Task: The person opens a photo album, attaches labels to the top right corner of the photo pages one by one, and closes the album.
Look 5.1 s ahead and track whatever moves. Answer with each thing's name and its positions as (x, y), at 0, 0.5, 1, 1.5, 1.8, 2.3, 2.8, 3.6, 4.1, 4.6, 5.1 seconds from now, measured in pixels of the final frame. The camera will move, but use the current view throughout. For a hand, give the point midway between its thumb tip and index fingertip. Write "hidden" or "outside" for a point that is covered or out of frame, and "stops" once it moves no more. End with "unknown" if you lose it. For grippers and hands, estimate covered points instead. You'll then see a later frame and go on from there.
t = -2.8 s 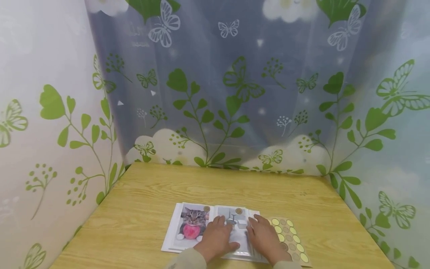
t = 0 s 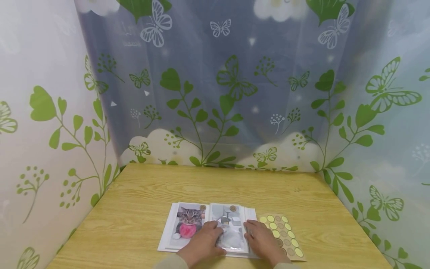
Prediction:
left hand: (224, 237) (223, 235) (225, 234) (222, 236) (222, 235) (223, 233) (221, 233) (214, 229) (210, 229) (207, 226) (202, 223)

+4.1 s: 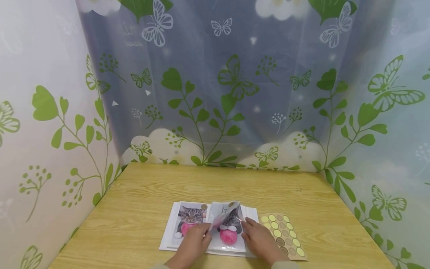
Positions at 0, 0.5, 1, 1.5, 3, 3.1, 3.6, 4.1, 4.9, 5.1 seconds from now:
left hand: (212, 228) (209, 225) (204, 223) (190, 220) (166, 228) (167, 226) (177, 219) (192, 214) (239, 215) (250, 219)
right hand: (241, 223) (240, 223) (241, 223) (241, 223) (240, 223) (241, 223) (247, 221) (267, 217) (293, 224) (294, 226)

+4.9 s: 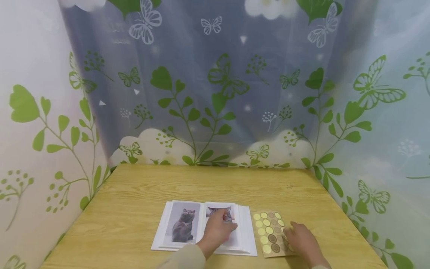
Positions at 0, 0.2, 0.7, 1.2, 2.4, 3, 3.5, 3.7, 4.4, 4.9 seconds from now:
sheet of round gold stickers: (273, 233) (273, 233) (273, 233) (272, 233) (272, 218) (264, 212) (262, 212) (261, 213) (259, 215) (255, 215)
left hand: (232, 214) (243, 217) (255, 226) (260, 229) (262, 214) (258, 212) (255, 212) (254, 214) stops
right hand: (285, 221) (285, 223) (285, 226) (282, 228) (274, 214) (273, 207) (270, 207) (270, 207) (269, 210) (269, 211)

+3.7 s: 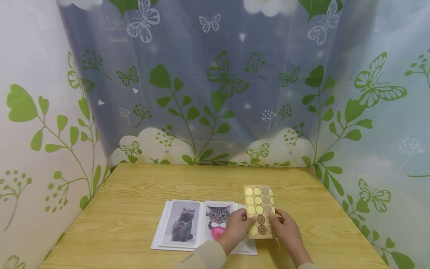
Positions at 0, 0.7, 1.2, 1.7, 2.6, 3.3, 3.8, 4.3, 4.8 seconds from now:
sheet of round gold stickers: (260, 212) (258, 214) (254, 215) (251, 214) (247, 216) (246, 218) (247, 220) stops
right hand: (269, 206) (269, 209) (269, 210) (256, 215) (251, 219) stops

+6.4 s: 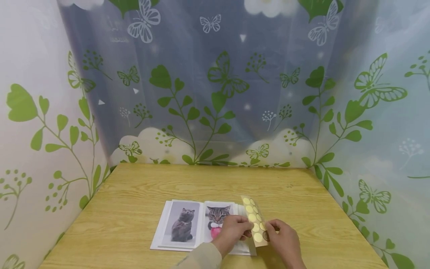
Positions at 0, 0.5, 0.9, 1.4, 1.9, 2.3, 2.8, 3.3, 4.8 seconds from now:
sheet of round gold stickers: (255, 221) (261, 224) (269, 230) (268, 233) (269, 237) stops
round gold sticker: (266, 225) (279, 224) (279, 224) (274, 222) (263, 221) (254, 220) (239, 215) (227, 213) (203, 199)
left hand: (252, 221) (253, 223) (258, 226) (254, 224) (241, 220) (222, 217) (197, 217) (188, 223) (187, 226)
right hand: (264, 220) (276, 219) (277, 217) (270, 216) (262, 215) (254, 214) (240, 210) (228, 208) (203, 196)

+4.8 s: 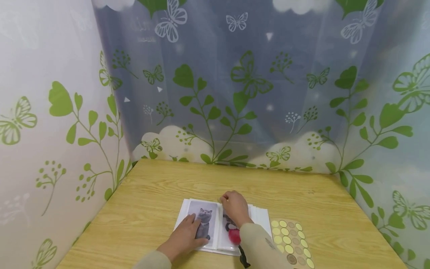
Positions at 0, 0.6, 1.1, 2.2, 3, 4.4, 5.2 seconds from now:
round gold sticker: (221, 200) (219, 200) (215, 203) (212, 206) (213, 207) hidden hidden
right hand: (221, 196) (219, 195) (216, 199) (211, 205) (211, 208) (207, 208) (209, 211)

